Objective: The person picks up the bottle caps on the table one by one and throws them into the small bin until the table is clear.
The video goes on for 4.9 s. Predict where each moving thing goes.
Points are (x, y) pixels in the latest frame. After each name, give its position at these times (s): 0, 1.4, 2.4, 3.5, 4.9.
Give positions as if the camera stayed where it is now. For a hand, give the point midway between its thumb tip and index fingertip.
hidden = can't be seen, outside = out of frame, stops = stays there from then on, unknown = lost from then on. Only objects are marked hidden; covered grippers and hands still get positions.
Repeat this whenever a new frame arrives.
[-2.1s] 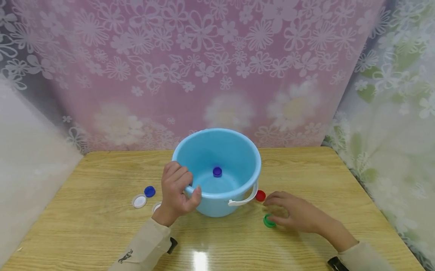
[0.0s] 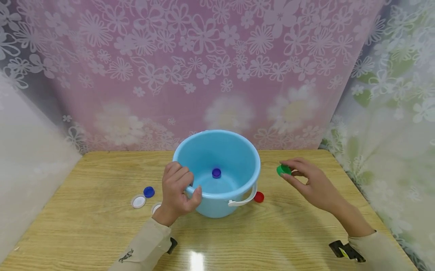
green bottle cap: (283, 170) (248, 142) (234, 141) (233, 145) (224, 192)
right hand: (285, 171) (252, 144) (236, 144) (235, 147) (241, 146)

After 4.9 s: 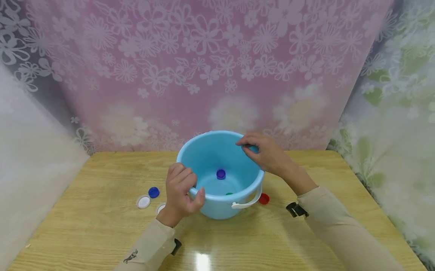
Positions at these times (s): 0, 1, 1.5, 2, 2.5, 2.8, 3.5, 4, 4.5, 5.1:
red bottle cap: (264, 199) (264, 199) (264, 199) (262, 200) (263, 200) (263, 200) (266, 193) (277, 170) (275, 146) (251, 143)
right hand: (244, 148) (277, 159) (272, 188) (267, 200) (266, 202) (266, 201) (270, 194) (280, 172) (280, 148) (258, 145)

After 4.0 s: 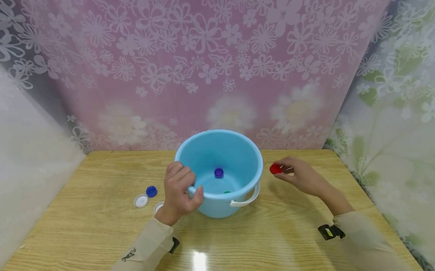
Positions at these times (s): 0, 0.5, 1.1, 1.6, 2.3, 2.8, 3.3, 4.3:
red bottle cap: (276, 169) (276, 145) (253, 141) (241, 150) (229, 184) stops
right hand: (278, 171) (278, 147) (257, 144) (246, 153) (243, 154) (254, 151) (257, 155) (260, 164)

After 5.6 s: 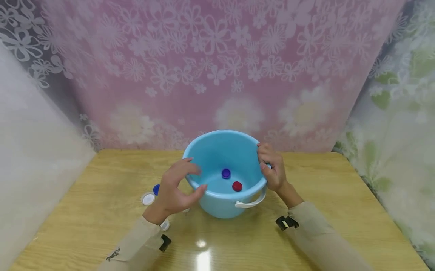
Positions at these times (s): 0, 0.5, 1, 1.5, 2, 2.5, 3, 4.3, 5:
white bottle cap: (148, 199) (148, 199) (148, 199) (146, 198) (147, 198) (147, 198) (147, 198) (141, 175) (153, 173)
left hand: (203, 179) (156, 169) (153, 189) (155, 196) (157, 198) (156, 198) (156, 198) (152, 174) (163, 172)

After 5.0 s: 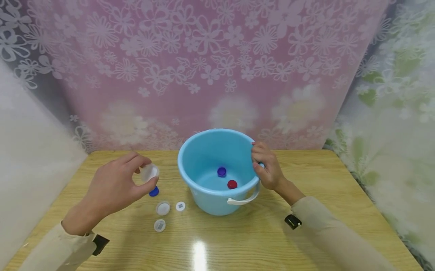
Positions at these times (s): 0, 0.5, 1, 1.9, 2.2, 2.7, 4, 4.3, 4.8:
white bottle cap: (150, 172) (157, 169) (165, 167) (195, 159) (200, 161) (207, 164) (208, 166) (207, 170) (205, 177)
left hand: (158, 172) (165, 169) (173, 167) (203, 159) (210, 162) (216, 165) (217, 168) (218, 167) (214, 154)

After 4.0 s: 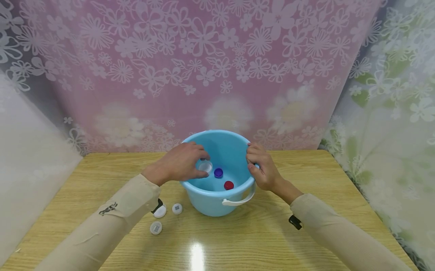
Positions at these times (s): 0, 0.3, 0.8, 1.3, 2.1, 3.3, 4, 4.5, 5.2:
white bottle cap: (205, 167) (203, 171) (201, 178) (199, 186) stops
blue bottle cap: (150, 194) (150, 194) (150, 194) (150, 194) (150, 194) (150, 193) (150, 194) (146, 185) (148, 158)
left hand: (213, 168) (214, 168) (210, 155) (173, 145) (157, 178) (160, 193) (159, 195) (156, 184) (158, 158)

